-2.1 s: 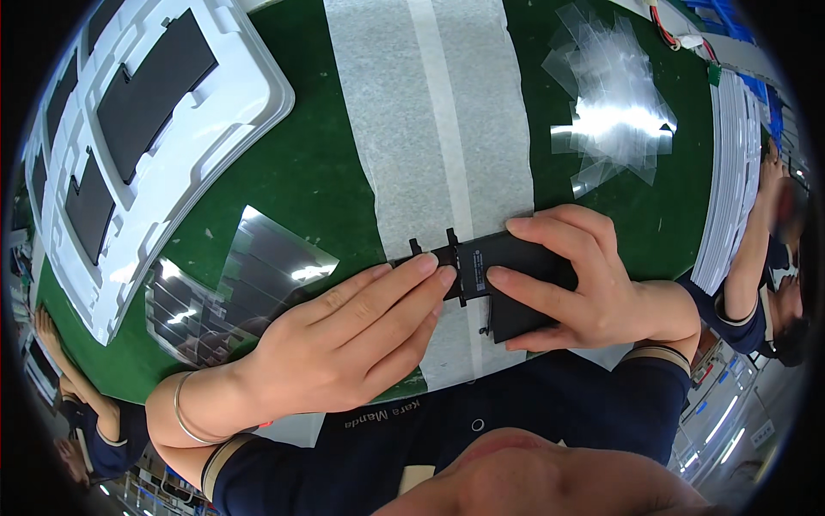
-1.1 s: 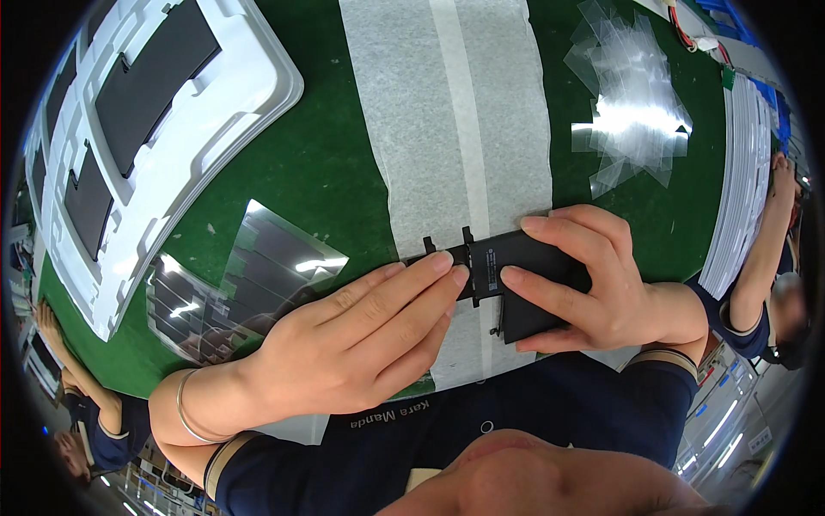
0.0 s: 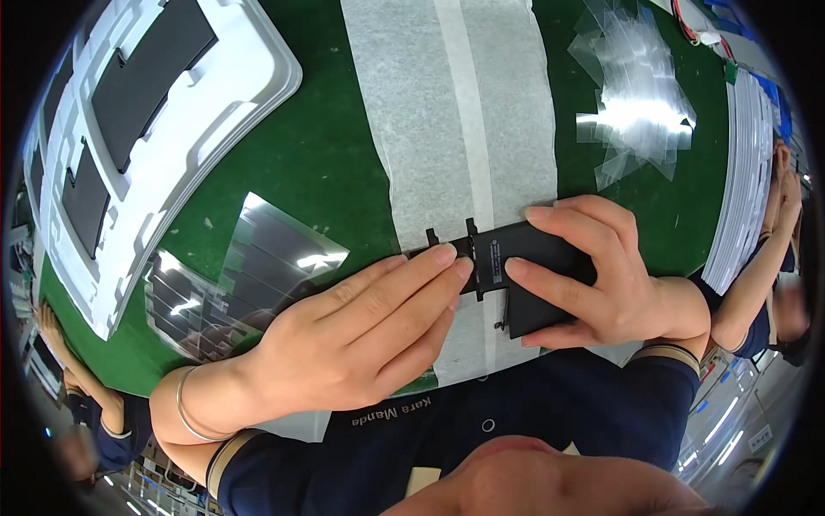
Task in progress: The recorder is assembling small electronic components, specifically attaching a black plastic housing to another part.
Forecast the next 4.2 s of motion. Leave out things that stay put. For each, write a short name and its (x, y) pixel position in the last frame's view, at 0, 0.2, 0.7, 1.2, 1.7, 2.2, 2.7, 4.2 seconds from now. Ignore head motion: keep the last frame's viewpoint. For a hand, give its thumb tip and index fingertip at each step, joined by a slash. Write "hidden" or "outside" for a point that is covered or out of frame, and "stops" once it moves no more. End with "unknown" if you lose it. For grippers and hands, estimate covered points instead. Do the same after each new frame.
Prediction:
black L-shaped battery: (536, 270) (533, 273) (528, 254) (565, 294) (460, 390) (438, 367) (388, 369) (404, 362)
black adhesive sticker with tabs: (433, 244) (434, 249) (443, 289) (544, 309) (478, 412) (495, 454) (536, 305) hidden
black adhesive sticker with tabs: (472, 254) (470, 259) (465, 237) (552, 266) (469, 371) (466, 347) (386, 347) (407, 337)
left hand: (416, 313)/(429, 303) (414, 317)/(431, 305) (308, 461)/(272, 449) outside (451, 408)/(338, 357) (424, 373)/(367, 355) (374, 380)/(288, 358) (390, 377)/(311, 356)
right hand: (546, 330)/(521, 266) (543, 333)/(514, 272) (530, 297)/(521, 249) (582, 271)/(608, 250) (496, 381)/(512, 364) (524, 405)/(545, 388) (553, 281)/(583, 271) (481, 317)/(489, 287)

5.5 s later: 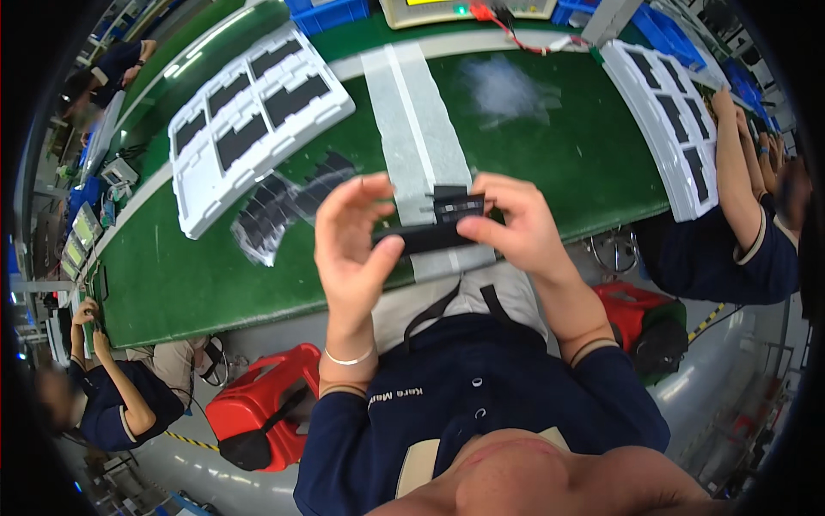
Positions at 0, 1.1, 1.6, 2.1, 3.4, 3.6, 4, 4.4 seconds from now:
black L-shaped battery: (432, 235) (422, 182) (398, 235) (397, 235) (364, 240) (354, 242) (366, 238) (383, 241)
black adhesive sticker with tabs: (455, 206) hidden (419, 210) (403, 197) (362, 197) (355, 208) (393, 196) (423, 204)
left hand: (407, 238)/(367, 178) (483, 247)/(433, 184) (396, 242)/(337, 176) (387, 242)/(355, 196) (380, 246)/(342, 238) (355, 251)/(289, 226) (364, 247)/(353, 212) (383, 244)/(377, 222)
right hand: (458, 231)/(476, 218) (440, 208)/(454, 198) (420, 244)/(439, 228) (457, 190)/(454, 171) (362, 292)/(371, 183) (390, 224)/(392, 197) (403, 221)/(419, 216) (415, 230)/(407, 200)

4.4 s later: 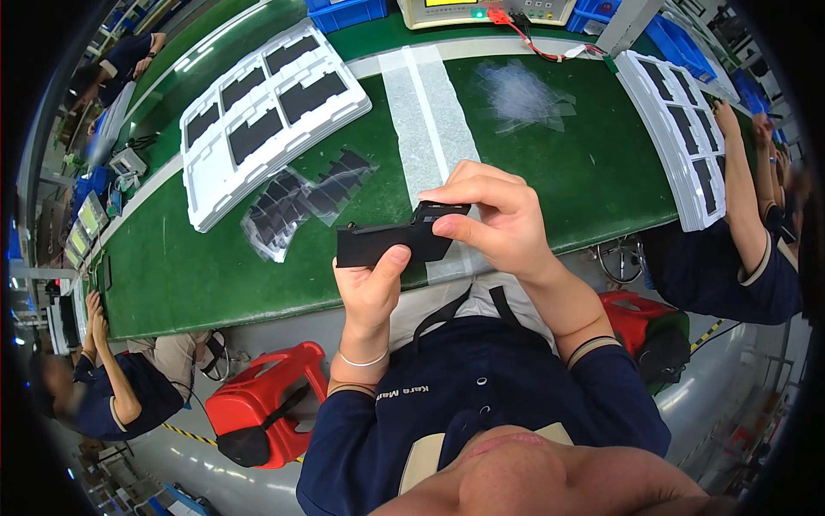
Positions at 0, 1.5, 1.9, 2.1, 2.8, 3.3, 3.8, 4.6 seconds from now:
black L-shaped battery: (400, 241) (394, 220) (402, 230) (407, 235) (402, 239) (394, 231) (442, 225) (446, 237)
black adhesive sticker with tabs: (441, 206) (424, 189) (436, 196) (444, 203) (439, 204) (418, 194) (470, 185) (477, 199)
left hand: (399, 245)/(394, 223) (389, 217)/(400, 201) (394, 238)/(401, 210) (401, 240)/(401, 208) (390, 244)/(387, 214) (393, 239)/(389, 204) (437, 235)/(443, 206) (438, 245)/(446, 222)
right hand: (433, 232)/(426, 202) (434, 223)/(430, 185) (462, 201)/(451, 183) (452, 179)/(448, 200) (451, 171)/(445, 189) (448, 189)/(445, 191) (666, 177)/(640, 165) (482, 205)/(486, 208)

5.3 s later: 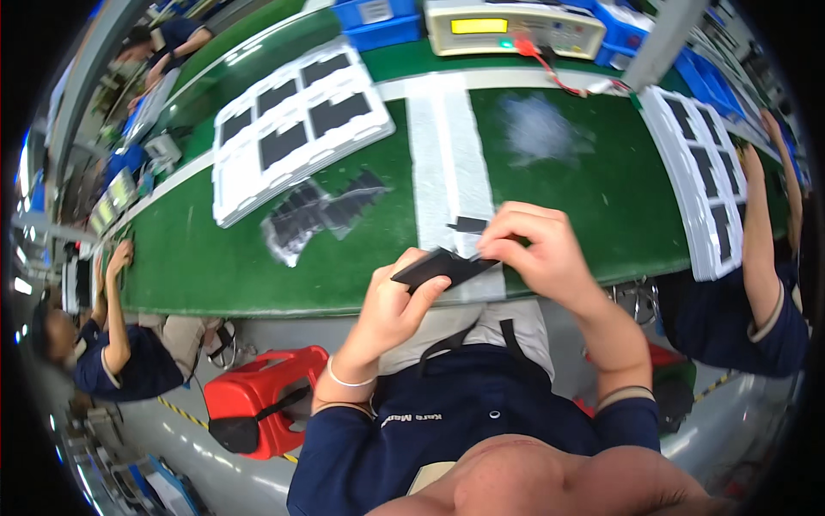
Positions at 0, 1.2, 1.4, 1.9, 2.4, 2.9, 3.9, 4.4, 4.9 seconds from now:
black adhesive sticker with tabs: (469, 224) (447, 239) (448, 237) (450, 233) (451, 229) (452, 246) (377, 200) (449, 237) (453, 221)
clear backing film: hidden hidden hidden hidden hidden hidden hidden (568, 193) (511, 156)
left hand: (440, 276)/(434, 262) (260, 183)/(232, 160) (287, 77)/(278, 30) (474, 229)/(486, 219) (428, 222)/(431, 220) (433, 248)/(433, 248) (367, 208)/(369, 207) (432, 232)/(430, 224) (431, 222)/(445, 183)
right hand: (491, 247)/(491, 237) (463, 311)/(453, 248) (459, 305)/(447, 251) (483, 297)/(483, 299) (470, 269)/(480, 272) (447, 274)/(464, 266) (466, 251)/(483, 250) (568, 176)/(574, 174) (543, 116)/(547, 100)

